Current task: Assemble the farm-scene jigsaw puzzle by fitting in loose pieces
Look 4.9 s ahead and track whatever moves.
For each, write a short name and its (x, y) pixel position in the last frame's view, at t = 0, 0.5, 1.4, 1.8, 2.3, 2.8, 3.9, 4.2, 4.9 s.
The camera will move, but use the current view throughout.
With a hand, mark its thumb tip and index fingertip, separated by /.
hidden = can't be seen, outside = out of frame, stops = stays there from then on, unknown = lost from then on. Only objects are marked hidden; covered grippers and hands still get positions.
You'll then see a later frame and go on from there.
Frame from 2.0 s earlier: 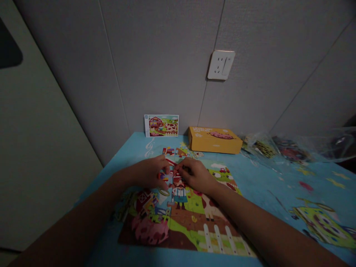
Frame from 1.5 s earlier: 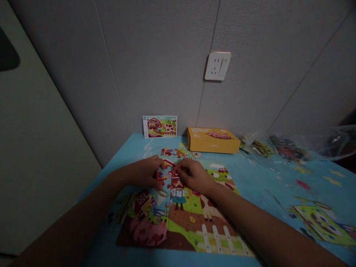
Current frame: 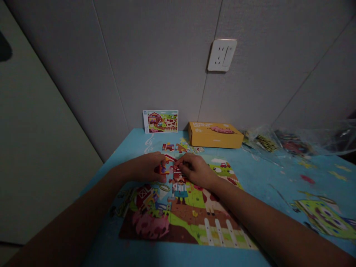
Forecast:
red-orange puzzle piece with purple spot: (165, 168) (165, 170) (170, 163) (169, 163) (169, 169) (170, 165) (167, 158) (166, 157) (163, 156)
left hand: (166, 181)/(162, 171) (165, 183)/(163, 170) (167, 157)/(173, 161) (166, 157)/(171, 162) (170, 169)/(172, 169) (170, 169)/(172, 165) (168, 159)/(174, 149) (169, 158)/(169, 151) (161, 153)/(165, 154)

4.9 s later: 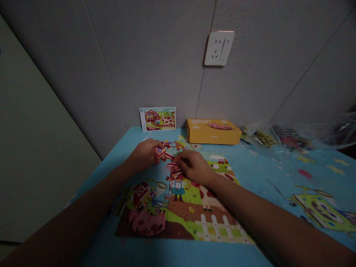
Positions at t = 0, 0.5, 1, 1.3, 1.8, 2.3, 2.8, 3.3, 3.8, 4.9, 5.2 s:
red-orange puzzle piece with purple spot: (160, 154) (162, 160) (163, 169) (163, 169) (163, 169) (163, 169) hidden hidden hidden hidden hidden
red and yellow puzzle piece with white stripe: (171, 159) (174, 160) (173, 158) (172, 156) (172, 157) (174, 162) (168, 166) (167, 170) (167, 176) (170, 159) (166, 161)
left hand: (157, 150)/(162, 151) (175, 166)/(174, 166) (168, 153)/(164, 159) (168, 148)/(166, 157) (168, 156)/(168, 156) (170, 163)/(170, 164) (163, 154)/(166, 158) (164, 163)/(164, 164) (163, 160)/(154, 165) (158, 151)/(158, 147) (163, 157)/(168, 157)
right hand: (180, 162)/(175, 164) (178, 157)/(174, 155) (182, 160)/(172, 150) (179, 155)/(182, 162) (176, 158)/(179, 164) (169, 173)/(177, 155) (175, 159)/(177, 166) (168, 183)/(172, 169) (170, 184)/(174, 169) (181, 160)/(175, 154) (180, 159)/(175, 153)

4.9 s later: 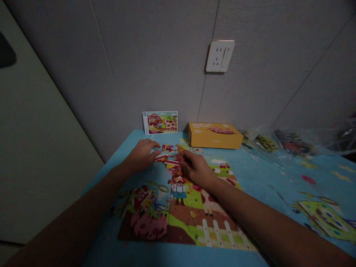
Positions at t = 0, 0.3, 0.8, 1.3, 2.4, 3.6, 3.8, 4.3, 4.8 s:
red-orange puzzle piece with purple spot: hidden hidden hidden hidden hidden (155, 163) (161, 167) (161, 176) (163, 179)
red and yellow puzzle piece with white stripe: (172, 162) (168, 165) (166, 165) (166, 168) stops
left hand: (160, 154)/(160, 150) (165, 160)/(169, 160) (163, 168)/(165, 160) (167, 174)/(171, 164) (153, 160)/(150, 155) (162, 155)/(159, 156) (167, 158)/(165, 161) (162, 187)/(163, 175) (165, 190)/(158, 179)
right hand: (183, 163)/(177, 158) (182, 163)/(177, 157) (182, 164)/(177, 163) (181, 165)/(177, 165) (182, 166)/(177, 167) stops

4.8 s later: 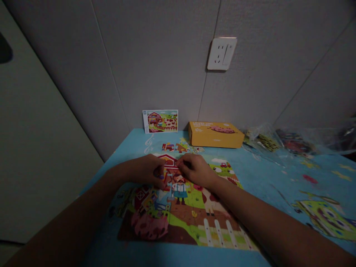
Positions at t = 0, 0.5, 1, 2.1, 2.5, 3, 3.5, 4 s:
left hand: (165, 189)/(158, 178) (166, 191)/(162, 178) (167, 192)/(163, 179) (168, 193)/(161, 179) (167, 193)/(162, 180) (168, 203)/(161, 186) (167, 188)/(160, 178) (166, 191)/(163, 176)

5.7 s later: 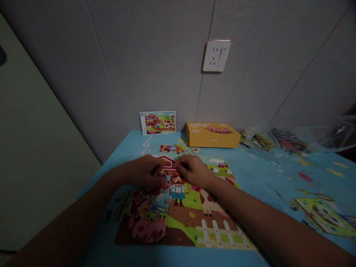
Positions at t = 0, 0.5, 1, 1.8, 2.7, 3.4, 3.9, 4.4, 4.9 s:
left hand: (166, 183)/(156, 175) (163, 185)/(159, 178) (158, 192)/(159, 178) (164, 191)/(159, 178) (166, 193)/(160, 179) (165, 190)/(165, 183) (167, 191)/(167, 191) (169, 191)/(167, 187) (168, 190)/(168, 187)

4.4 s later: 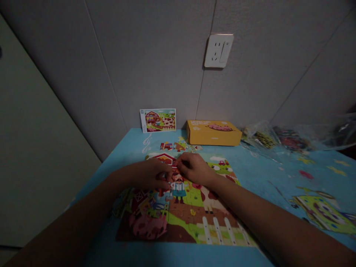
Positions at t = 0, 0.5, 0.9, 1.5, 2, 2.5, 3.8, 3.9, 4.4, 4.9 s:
left hand: (169, 188)/(167, 185) (169, 187)/(168, 184) (167, 188)/(168, 184) (165, 171)/(163, 173) (164, 169)/(162, 170) (168, 186)/(162, 177) (168, 190)/(166, 178) (167, 189)/(163, 180) (165, 189)/(166, 183) (165, 192)/(168, 178)

